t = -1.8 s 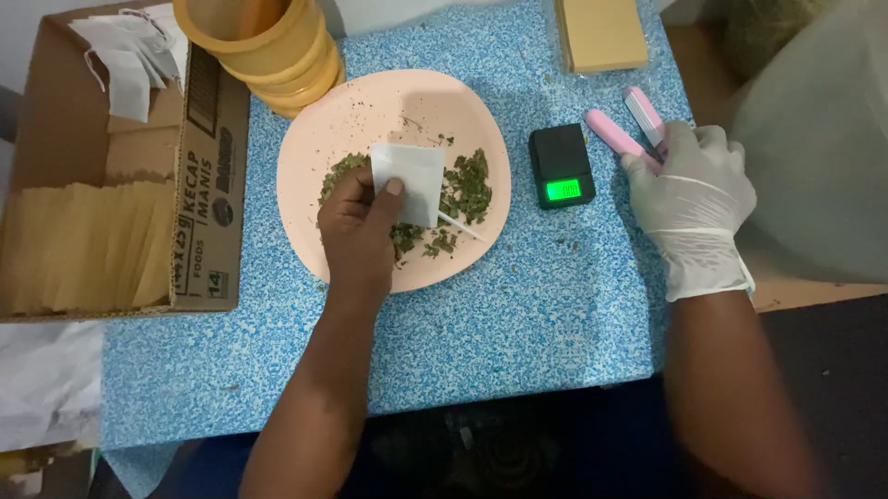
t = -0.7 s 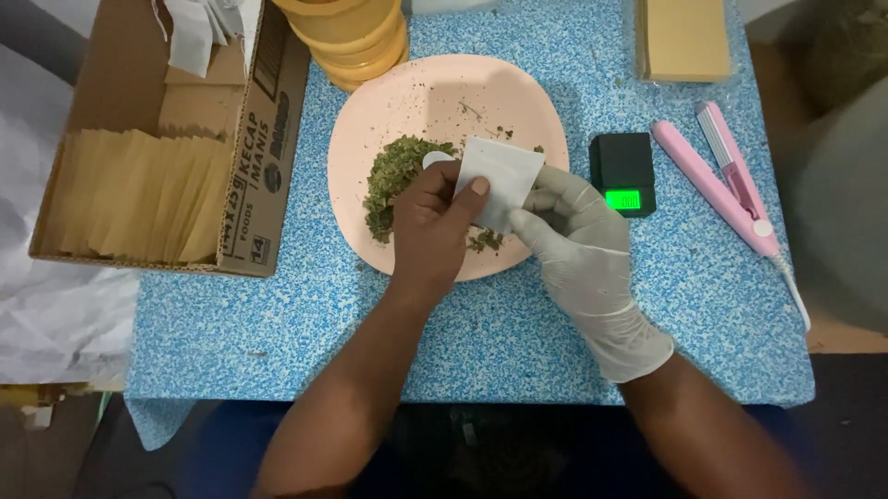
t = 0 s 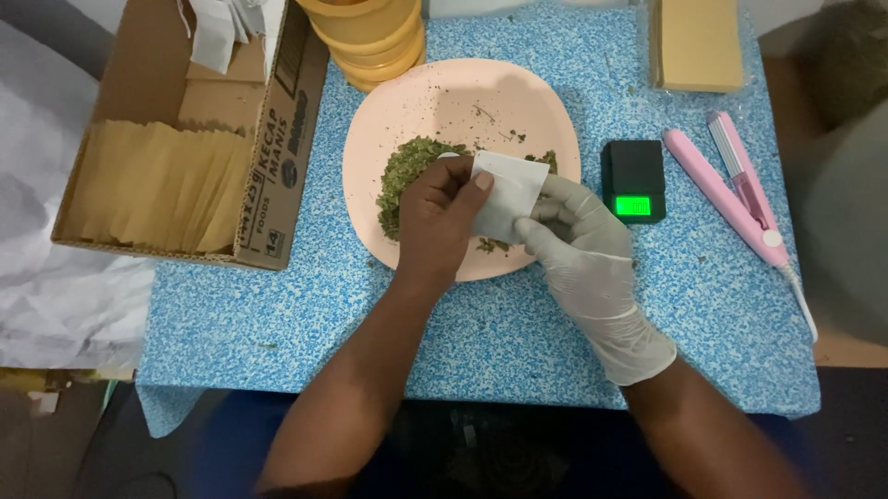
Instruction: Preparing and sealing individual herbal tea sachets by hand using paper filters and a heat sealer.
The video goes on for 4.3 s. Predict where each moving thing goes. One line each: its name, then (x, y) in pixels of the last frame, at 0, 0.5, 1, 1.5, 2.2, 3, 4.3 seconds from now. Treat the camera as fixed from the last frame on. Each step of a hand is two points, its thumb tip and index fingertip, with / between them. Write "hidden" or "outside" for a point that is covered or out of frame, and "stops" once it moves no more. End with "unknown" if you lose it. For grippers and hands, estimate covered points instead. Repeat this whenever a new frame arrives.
white filter tea bag: (506, 195) (496, 196) (496, 198) (491, 199) (394, 262) (391, 265) (394, 270)
left hand: (484, 173)/(488, 169) (478, 170)/(485, 169) (480, 170)/(485, 168) (474, 174)/(479, 170) (379, 239)/(379, 229) (378, 245)/(365, 225) (367, 239)/(356, 216)
right hand: (518, 223)/(534, 178) (508, 229)/(523, 183) (511, 229)/(526, 182) (509, 230)/(525, 181) (551, 210)/(564, 165) (704, 99)/(700, 72) (668, 130)/(685, 79)

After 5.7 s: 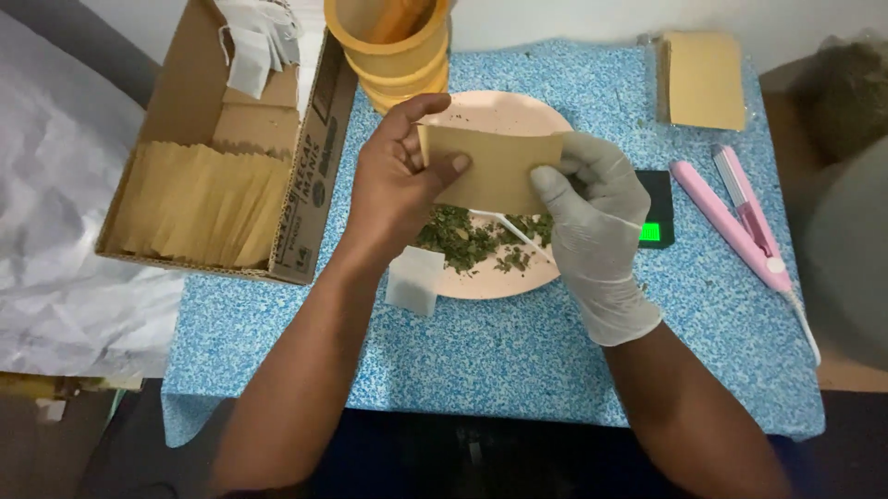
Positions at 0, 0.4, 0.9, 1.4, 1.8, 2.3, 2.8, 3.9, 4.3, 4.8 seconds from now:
brown paper sachet: (491, 169) (495, 170) (485, 198) (477, 192) (499, 164) (521, 161) (525, 156) (509, 153) (493, 163) (484, 167)
left hand: (464, 159)/(447, 105) (460, 158)/(451, 120) (477, 187)/(470, 194) (433, 197)/(460, 208) (479, 212)/(499, 189) (510, 224)/(502, 187) (490, 218)/(497, 197) (491, 221)/(494, 196) (472, 213)/(486, 194) (480, 209)/(490, 193)
right hand: (538, 170)/(558, 136) (528, 176)/(567, 127) (507, 207)/(523, 180) (535, 194)/(523, 190) (533, 198)/(528, 197) (517, 204)/(521, 189) (522, 203)/(523, 180) (510, 204)/(510, 185) (505, 210)/(507, 188) (499, 217)/(508, 185)

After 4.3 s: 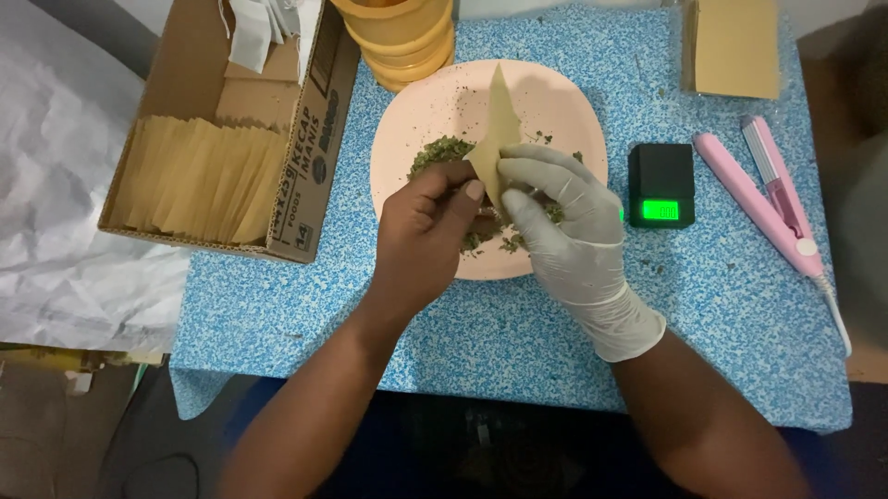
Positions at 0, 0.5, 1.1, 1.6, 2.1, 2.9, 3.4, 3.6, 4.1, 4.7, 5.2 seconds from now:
brown paper sachet: (497, 139) (486, 144) (482, 128) (504, 128) (507, 132) (499, 147) (509, 143) (502, 140) (480, 140) (469, 138) (466, 136)
left hand: (470, 190)/(486, 171) (478, 186)/(489, 169) (482, 184)/(485, 165) (492, 197)/(487, 169) (488, 192)/(491, 168) (475, 182)/(480, 154) (473, 180)/(467, 140) (479, 180)/(469, 144) (487, 178)/(482, 150) (490, 183)/(479, 145) (491, 188)/(480, 146)
right hand: (504, 187)/(507, 163) (498, 195)/(508, 160) (502, 190)/(504, 164) (492, 191)/(494, 172) (493, 194)/(502, 174) (497, 196)/(510, 167) (491, 196)/(510, 154) (487, 196)/(509, 153) (480, 211)/(502, 162) (482, 208)/(505, 161) (488, 206)/(506, 164)

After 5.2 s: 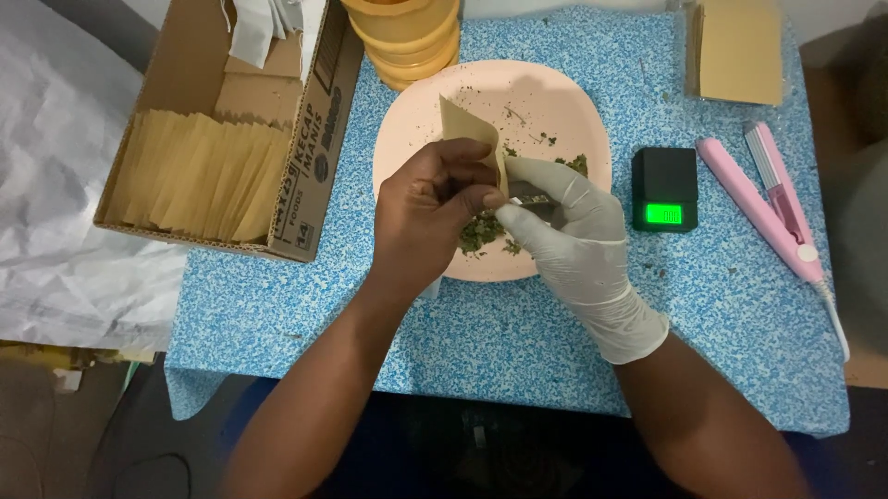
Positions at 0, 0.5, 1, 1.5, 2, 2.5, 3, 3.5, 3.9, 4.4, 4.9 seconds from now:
brown paper sachet: (473, 136) (470, 136) (459, 136) (463, 136) (463, 143) (473, 155) (479, 187) (483, 187) (496, 173) (496, 180) (503, 182)
left hand: (497, 189)/(487, 146) (498, 188)/(487, 147) (504, 192)/(491, 152) (508, 192)/(493, 153) (491, 187)/(483, 176) (506, 176)/(491, 158) (485, 173)/(481, 154) (488, 167)/(482, 167) (476, 179)/(483, 154) (482, 180)/(480, 170) (456, 166)/(466, 167)
right hand: (494, 207)/(512, 165) (499, 205)/(512, 167) (512, 197)/(516, 167) (506, 195)/(513, 165) (512, 196)/(516, 170) (541, 179)/(539, 178) (528, 192)/(527, 185) (519, 195)/(522, 179) (536, 188)/(541, 179) (519, 196)/(516, 174) (506, 208)/(507, 169)

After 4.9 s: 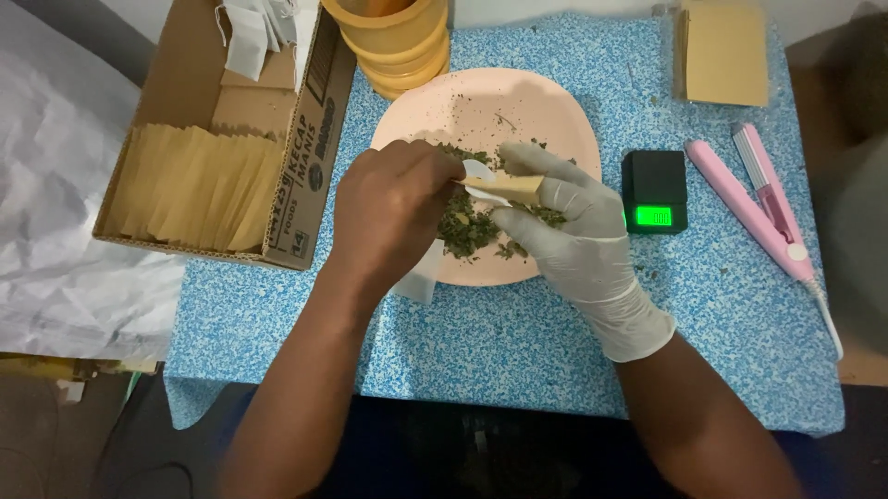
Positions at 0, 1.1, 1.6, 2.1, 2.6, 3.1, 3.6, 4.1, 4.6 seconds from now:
brown paper sachet: (493, 187) (493, 173) (500, 171) (459, 196) (441, 202) (391, 176) (433, 192) (441, 197) (439, 198)
left hand: (447, 172)/(456, 173) (437, 174)/(430, 157) (427, 167)/(442, 164) (419, 152)/(420, 108) (429, 162)/(406, 114) (360, 136)/(342, 107) (413, 149)/(401, 111) (408, 148)/(418, 113) (413, 148)/(417, 118)
right hand: (496, 213)/(496, 175) (502, 209)/(507, 173) (512, 181)/(507, 152) (467, 217)/(473, 170) (475, 210)/(461, 172) (465, 225)/(456, 207) (466, 232)/(452, 207) (452, 232)/(456, 199) (453, 235)/(443, 197)

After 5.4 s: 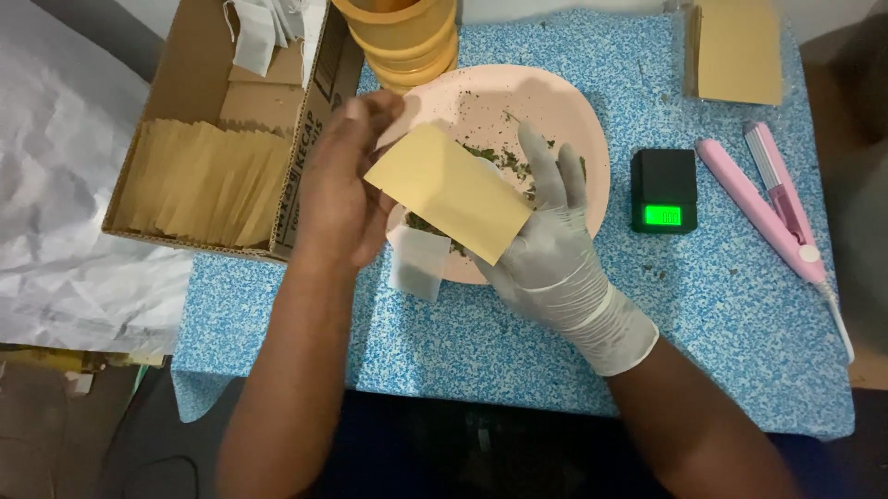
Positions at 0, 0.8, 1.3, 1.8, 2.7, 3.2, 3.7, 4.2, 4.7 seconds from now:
white filter tea bag: (418, 263) (418, 263) (418, 263) (418, 263) (418, 263) (418, 263) (408, 277) (504, 204) (500, 188)
brown paper sachet: (448, 191) (441, 221) (457, 228) (451, 232) (422, 221) (376, 205) (364, 206) (405, 201) (434, 196)
left hand: (353, 106)/(394, 101) (409, 155)/(401, 128) (443, 295)/(478, 167) (426, 265)/(471, 191) (431, 255)/(447, 208) (396, 240)/(391, 158) (394, 243)/(373, 160) (421, 237)/(411, 160) (441, 229)/(434, 152)
right hand: (467, 224)/(448, 188) (498, 235)/(439, 220) (512, 234)/(515, 258) (515, 226)/(501, 264) (482, 225)/(449, 235) (419, 236)/(424, 230) (417, 238)/(443, 243) (540, 171)/(538, 168) (527, 148)/(526, 149)

